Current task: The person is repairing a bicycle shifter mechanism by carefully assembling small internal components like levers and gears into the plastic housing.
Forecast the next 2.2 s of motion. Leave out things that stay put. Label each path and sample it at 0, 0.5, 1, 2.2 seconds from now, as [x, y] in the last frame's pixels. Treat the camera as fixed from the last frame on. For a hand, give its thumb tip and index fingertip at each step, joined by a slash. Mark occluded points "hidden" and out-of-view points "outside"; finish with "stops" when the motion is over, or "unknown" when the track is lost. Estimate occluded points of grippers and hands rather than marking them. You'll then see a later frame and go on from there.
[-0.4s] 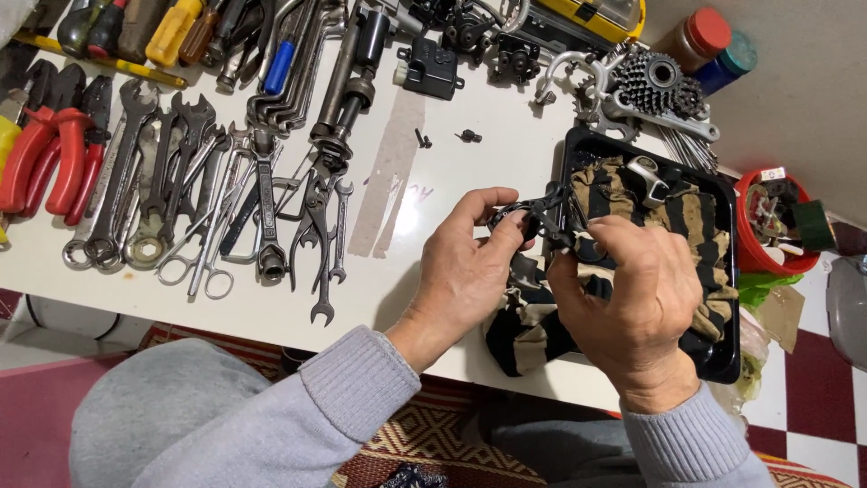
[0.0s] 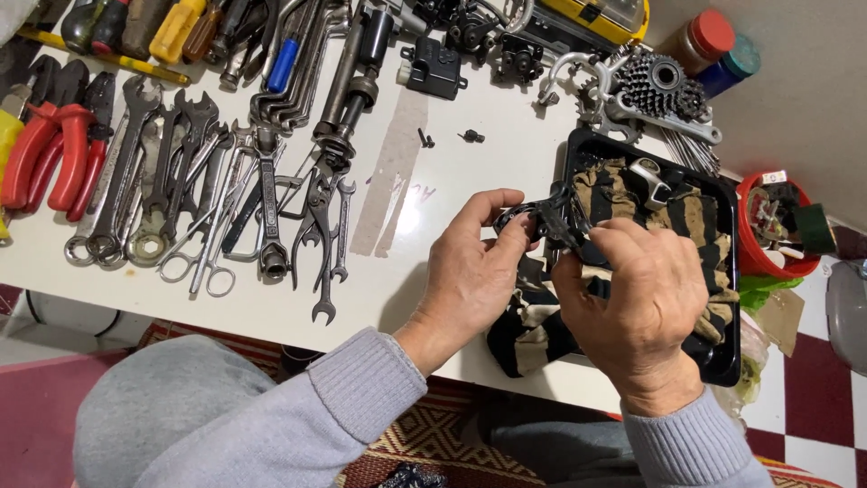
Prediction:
black bicycle shifter mechanism: [553, 218] [551, 216] [542, 214] [533, 203]
left hand: [525, 218]/[526, 201] [526, 217]/[527, 199] [522, 222]/[533, 192] [512, 217]/[526, 180]
right hand: [585, 240]/[599, 234] [574, 236]/[589, 232] [560, 234]/[575, 230] [545, 228]/[547, 213]

